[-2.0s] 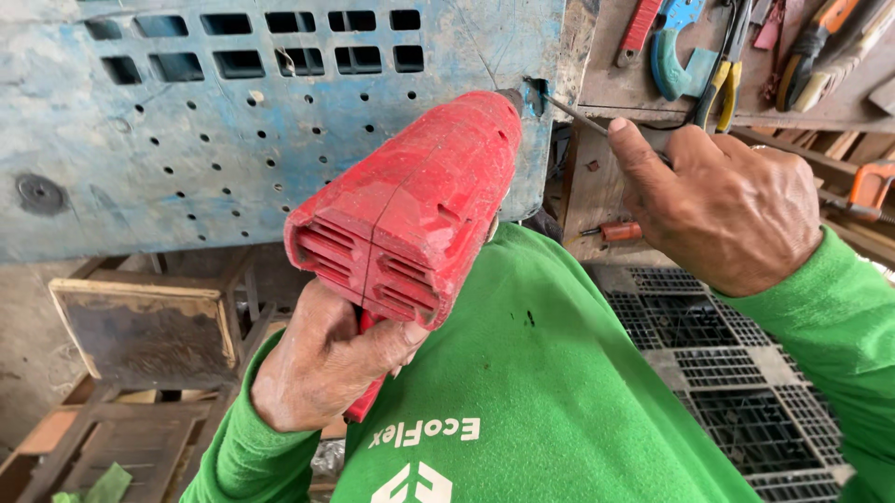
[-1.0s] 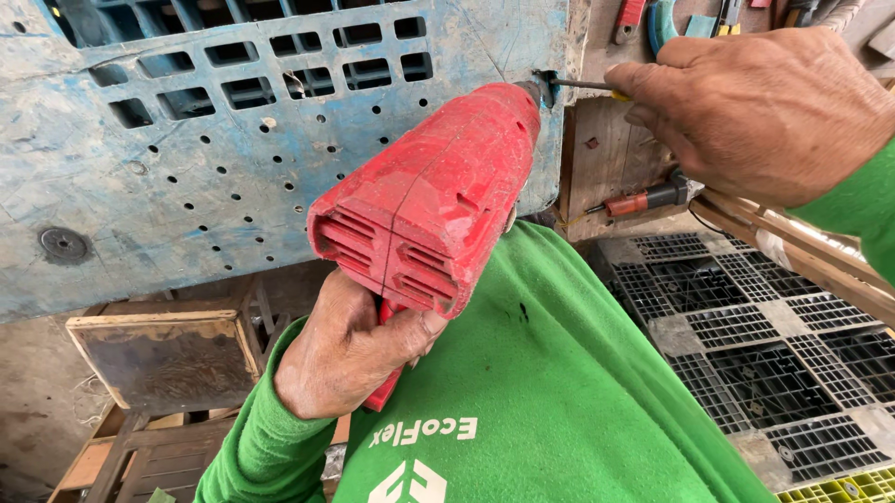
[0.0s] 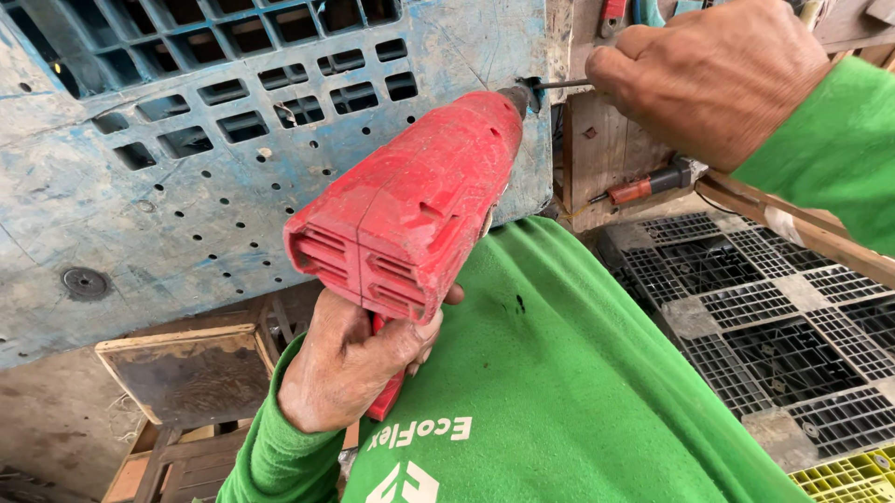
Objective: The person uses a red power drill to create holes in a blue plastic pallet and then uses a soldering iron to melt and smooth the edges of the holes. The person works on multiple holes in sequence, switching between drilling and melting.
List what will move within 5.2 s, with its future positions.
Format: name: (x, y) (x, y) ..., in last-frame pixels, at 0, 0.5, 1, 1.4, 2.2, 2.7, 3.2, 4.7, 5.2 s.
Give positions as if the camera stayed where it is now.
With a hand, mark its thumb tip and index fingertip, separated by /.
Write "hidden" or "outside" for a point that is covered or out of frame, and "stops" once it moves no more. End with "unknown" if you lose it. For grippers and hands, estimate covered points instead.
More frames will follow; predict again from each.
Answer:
red heat gun: (413, 203) (401, 205) (394, 208) (398, 205) (412, 215) (405, 198) (409, 196) (435, 185) (472, 175)
thin screwdriver: (580, 84) (601, 74) (612, 66) (615, 67) (623, 69) (601, 135) (601, 126) (610, 185) (618, 203)
left hand: (426, 320)/(442, 291) (421, 323)/(426, 259) (424, 324)/(423, 262) (427, 323)/(429, 258) (420, 345)/(423, 266) (425, 316)/(431, 244) (431, 316)/(436, 254) (444, 309)/(449, 241) (494, 302)/(486, 264)
right hand: (651, 88)/(628, 65) (650, 84)/(625, 60) (653, 89)/(626, 58) (653, 80)/(628, 56) (675, 61)/(657, 50) (613, 182)/(606, 131) (630, 191)/(603, 128) (603, 211)/(606, 180) (611, 220)/(603, 193)

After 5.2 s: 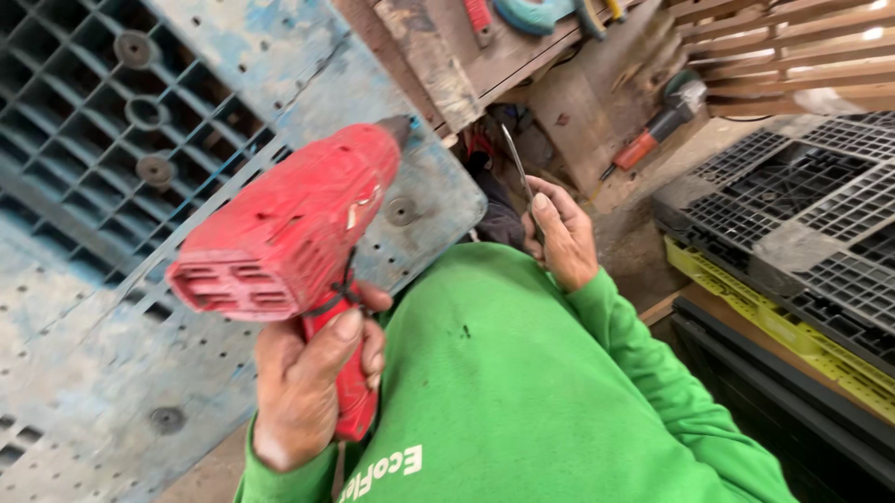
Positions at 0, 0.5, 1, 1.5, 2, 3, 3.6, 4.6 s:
red heat gun: (294, 226) (349, 230) (395, 246) (379, 271) (387, 260) (446, 255) (471, 251) (407, 263)
thin screwdriver: (526, 182) outside outside outside outside outside hidden hidden
left hand: (348, 315)/(361, 287) (427, 303)/(427, 282) (487, 294)/(481, 270) (461, 324)/(447, 287) (465, 313)/(454, 277) (541, 287)/(525, 266) (575, 284)/(541, 258) (493, 311)/(478, 281)
right hand: (537, 198)/(527, 177) outside outside (490, 157)/(493, 147) (483, 204)/(485, 185) outside outside (604, 26)/(577, 2)

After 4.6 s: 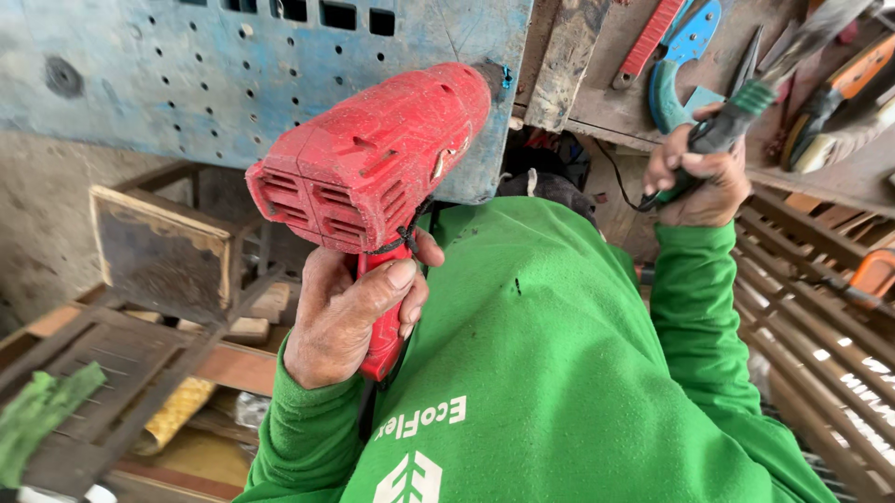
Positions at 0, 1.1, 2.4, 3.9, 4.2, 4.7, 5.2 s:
red heat gun: (375, 161) (255, 37) (267, 90) (300, 101) (296, 100) (295, 111) (312, 135)
soldering iron with green and black handle: (758, 92) (537, 209) (589, 134) (563, 199) (567, 199) (598, 159) (620, 112)
left hand: (403, 268)/(417, 235) (239, 148)/(285, 139) (269, 205)/(302, 154) (292, 214)/(317, 165) (290, 211)/(315, 158) (299, 223)/(321, 171) (328, 243)/(343, 195)
right hand: (703, 154)/(706, 116) (516, 274)/(554, 218) (634, 208)/(611, 129) (572, 283)/(587, 201) (576, 282)/(587, 200) (610, 244)/(621, 161) (665, 190)/(649, 114)

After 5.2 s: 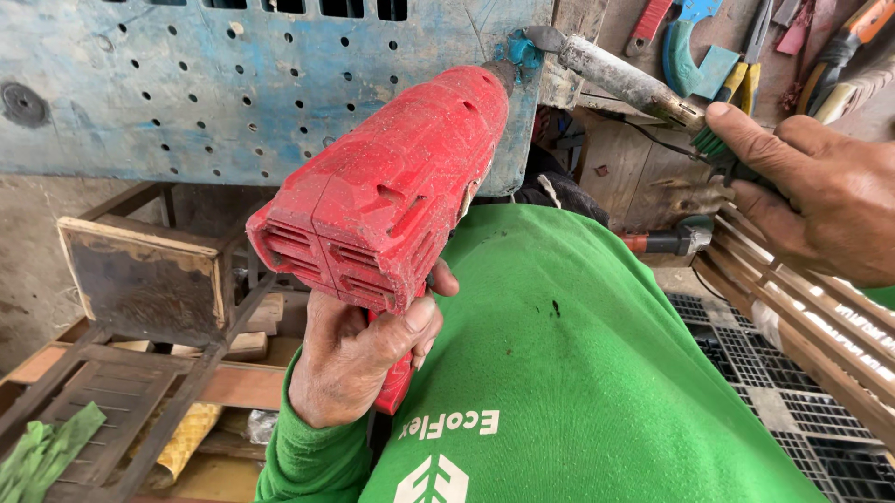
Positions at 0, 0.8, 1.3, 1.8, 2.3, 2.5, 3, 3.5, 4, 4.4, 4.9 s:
red heat gun: (385, 189) (399, 199) (379, 173) (370, 160) (371, 158) (378, 163) (375, 174) (365, 170) (367, 171) (371, 172) (366, 180)
soldering iron with green and black handle: (678, 113) (679, 97) (658, 132) (649, 144) (645, 165) (645, 162) (661, 123) (647, 120) (641, 158) (658, 146) (657, 163)
left hand: (421, 309)/(423, 249) (446, 316)/(435, 245) (421, 294)/(425, 236) (401, 287)/(409, 231) (393, 281)/(406, 242) (399, 286)/(412, 258) (397, 292)/(408, 248) (390, 290)/(403, 240) (391, 288)/(400, 238) (394, 291)/(401, 238) (393, 297)/(401, 245)
right hand: (736, 193)/(718, 115) (764, 162)/(725, 91) (714, 215)/(701, 127) (694, 244)/(691, 151) (684, 254)/(685, 169) (686, 255)/(685, 168) (699, 213)/(694, 127) (689, 211)/(690, 121) (685, 244)/(684, 163) (698, 234)/(695, 150) (695, 245)/(693, 162)

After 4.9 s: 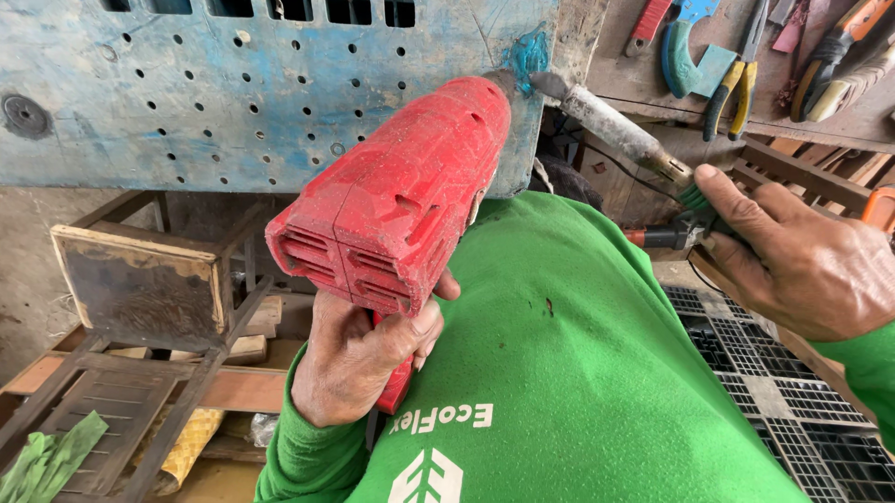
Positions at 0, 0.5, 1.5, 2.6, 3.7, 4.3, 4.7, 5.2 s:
red heat gun: (394, 196) (399, 195) (377, 155) (420, 211) (432, 208) (445, 211) (423, 206) (427, 202)
soldering iron with green and black handle: (671, 170) (671, 159) (618, 217) (663, 146) (677, 153) (686, 138) (663, 146) (687, 113)
left hand: (424, 312)/(430, 260) (425, 313)/(428, 258) (377, 278)/(390, 255) (445, 329)/(448, 270) (457, 324)/(465, 277) (474, 323)/(479, 278) (463, 320)/(461, 263) (465, 317)/(466, 265)
right hand: (709, 251)/(707, 170) (716, 236)/(709, 158) (622, 301)/(644, 224) (705, 230)/(701, 146) (727, 239)/(720, 161) (736, 224)/(726, 145) (725, 230)/(705, 153) (730, 207)/(725, 127)

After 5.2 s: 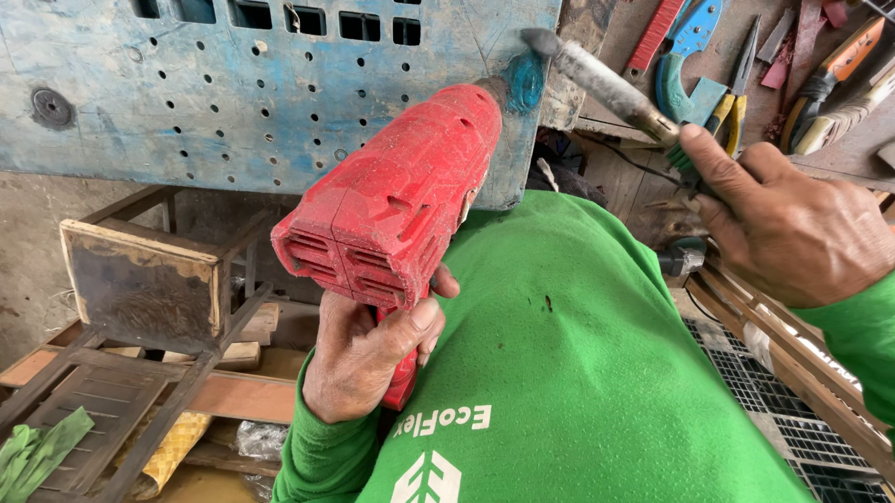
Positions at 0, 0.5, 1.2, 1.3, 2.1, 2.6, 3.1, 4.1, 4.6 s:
red heat gun: (392, 196) (378, 184) (345, 102) (352, 90) (425, 144) (456, 207) (395, 124) (368, 103) (367, 99)
soldering iron with green and black handle: (657, 127) (634, 154) (639, 155) (635, 156) (645, 162) (661, 170) (653, 146) (645, 117) (661, 117)
left hand: (424, 309)/(429, 259) (413, 303)/(415, 239) (390, 222)/(413, 210) (394, 214)/(417, 205) (470, 238)/(477, 210) (497, 253)/(501, 227) (436, 235)/(453, 235) (397, 221)/(415, 222) (395, 221)/(414, 221)
right hand: (699, 219)/(692, 141) (683, 240)/(668, 158) (636, 237)/(667, 165) (629, 242)/(664, 174) (649, 242)/(677, 177) (673, 241)/(692, 178) (668, 228)/(684, 156) (690, 206)/(681, 122) (706, 203)/(697, 122)

